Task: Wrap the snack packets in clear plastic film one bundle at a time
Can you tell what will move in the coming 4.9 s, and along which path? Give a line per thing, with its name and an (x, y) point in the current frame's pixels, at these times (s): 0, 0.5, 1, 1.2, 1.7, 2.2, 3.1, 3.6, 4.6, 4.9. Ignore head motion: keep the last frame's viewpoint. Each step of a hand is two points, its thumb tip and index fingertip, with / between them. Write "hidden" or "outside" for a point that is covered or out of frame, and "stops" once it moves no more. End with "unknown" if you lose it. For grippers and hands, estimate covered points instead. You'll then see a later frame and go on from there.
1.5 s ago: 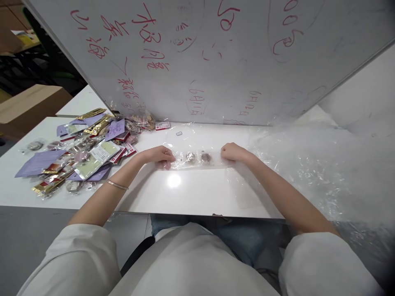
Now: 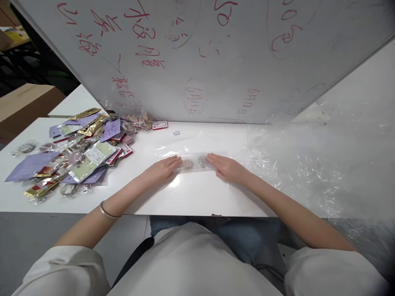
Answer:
clear film bundle with two round snacks: (195, 162) (192, 152) (194, 151) (191, 156) (189, 153) (188, 155) (195, 155) stops
small blue-edged sticker: (177, 132) (177, 132) (177, 132) (177, 132) (177, 132) (177, 132) (210, 141) (214, 145) (221, 114) (219, 114)
left hand: (174, 173)/(183, 162) (170, 150)/(173, 144) (202, 161)/(201, 147) (196, 164)/(201, 153) (190, 172)/(198, 162) (186, 178)/(193, 176) (196, 186)/(197, 170) (193, 176)/(196, 167) stops
right hand: (217, 170)/(206, 160) (212, 148)/(210, 144) (208, 151)/(216, 149) (210, 159)/(219, 160) (208, 165)/(207, 175) (199, 180)/(194, 180) (210, 145)/(207, 140) (217, 147)/(214, 146) (222, 114)/(221, 115) (221, 117)/(225, 116)

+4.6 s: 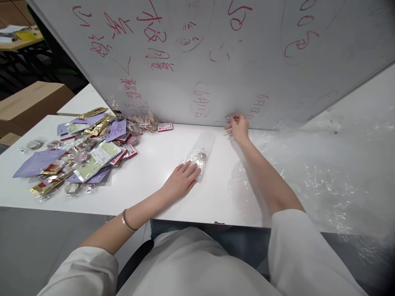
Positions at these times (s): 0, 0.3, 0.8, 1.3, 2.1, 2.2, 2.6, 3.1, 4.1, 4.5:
clear film bundle with two round snacks: (200, 158) (200, 157) (198, 157) (201, 161) (201, 172) (202, 173) (204, 166) (210, 165) (372, 114) hidden
left hand: (196, 180)/(201, 172) (195, 180)/(201, 172) (194, 174)/(200, 166) (195, 177)/(202, 169) (193, 175)/(199, 176) (193, 175)/(200, 174) (203, 166)/(204, 163) (214, 159)/(216, 160) (215, 150)/(211, 144) (213, 148)/(214, 150)
right hand: (229, 118)/(228, 119) (227, 121)/(231, 120) (203, 142)/(209, 148) (203, 144)/(205, 144) (207, 164)/(194, 162) (207, 165)/(195, 162) (215, 153)/(212, 154) (222, 157)/(205, 155) (380, 109)/(372, 106) (309, 109)/(312, 108)

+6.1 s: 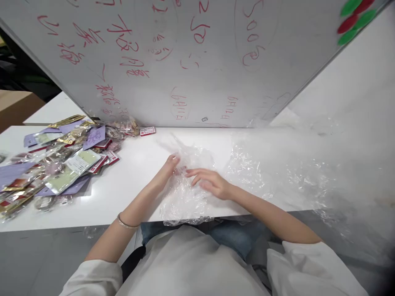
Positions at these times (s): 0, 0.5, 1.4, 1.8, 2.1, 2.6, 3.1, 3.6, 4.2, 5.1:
clear plastic film sheet: (188, 183) (184, 175) (178, 179) (179, 182) (179, 182) (179, 182) (179, 182) (179, 182) (180, 179) (185, 162)
green and silver snack packet: (73, 171) (73, 171) (73, 171) (82, 164) (179, 168) (183, 175) (184, 175) (189, 174) stops
small snack packet with red label: (99, 164) (99, 164) (99, 164) (99, 164) (99, 164) (103, 160) (143, 149) (176, 166) stops
left hand: (179, 154)/(181, 155) (167, 161)/(168, 163) (112, 169)/(115, 163) (74, 174)/(75, 156) (177, 179)/(188, 167) (112, 160)/(104, 149) (141, 156)/(144, 144) (155, 182)/(168, 172) (138, 195)/(149, 186) (139, 170)/(138, 161)
right hand: (198, 182)/(189, 183) (181, 180)/(182, 160) (198, 178)/(190, 160) (198, 177)/(190, 160) (212, 147)/(199, 143) (187, 193)/(177, 177) (191, 189)/(182, 167) (212, 191)/(200, 187) (223, 199)/(213, 194) (234, 162)/(233, 154)

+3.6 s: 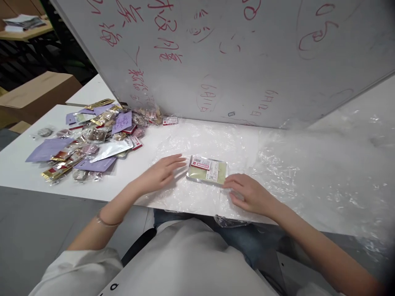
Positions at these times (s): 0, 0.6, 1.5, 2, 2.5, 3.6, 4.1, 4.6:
clear plastic film sheet: (201, 174) (202, 174) (210, 157) (208, 158) (210, 159) (206, 157) (200, 156) (198, 155)
green and silver snack packet: (207, 170) (207, 170) (207, 170) (210, 169) (213, 171) (204, 161) (198, 162) (198, 155)
small snack packet with red label: (200, 164) (200, 164) (200, 164) (209, 160) (211, 163) hidden hidden (189, 153)
left hand: (176, 173)/(189, 164) (157, 182)/(168, 175) (160, 158)/(160, 149) (209, 160)/(208, 156) (200, 184)/(211, 167) (169, 163)/(163, 166) (169, 169)/(179, 159) (164, 153)/(164, 158)
right hand: (232, 192)/(220, 185) (244, 202)/(232, 194) (262, 165)/(262, 156) (218, 191)/(216, 169) (235, 178)/(218, 165) (241, 158)/(238, 154) (230, 175)/(216, 159) (230, 154)/(224, 158)

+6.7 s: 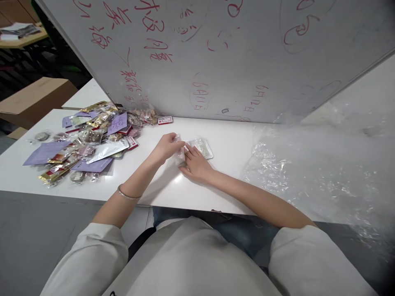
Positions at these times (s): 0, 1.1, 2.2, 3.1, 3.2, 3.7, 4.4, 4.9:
clear plastic film sheet: (191, 151) (188, 149) (204, 155) hidden hidden hidden hidden hidden
green and silver snack packet: (197, 150) hidden (204, 155) hidden hidden hidden hidden hidden
clear plastic film sheet: hidden hidden hidden (291, 173) (291, 173) (261, 182) (240, 166) (202, 157)
right hand: (178, 167)/(178, 153) (197, 143)/(192, 132) (211, 161)/(206, 153) unknown

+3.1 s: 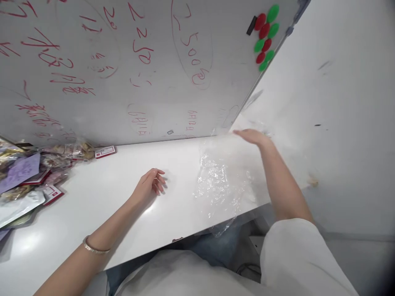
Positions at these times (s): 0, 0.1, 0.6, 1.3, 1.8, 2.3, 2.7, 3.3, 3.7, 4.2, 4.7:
clear plastic film sheet: (222, 181) (222, 181) (203, 198) (182, 190) (142, 193) (75, 216) hidden (123, 211) (130, 210) (124, 216) (118, 220)
green and silver snack packet: (19, 207) (19, 207) (19, 207) (19, 207) (19, 207) (19, 207) (19, 207) (19, 207) (19, 207) (19, 207) outside
left hand: (159, 169)/(165, 174) (159, 169)/(165, 176) (159, 169)/(164, 173) (133, 160)/(143, 162) (43, 154)/(59, 160) unknown

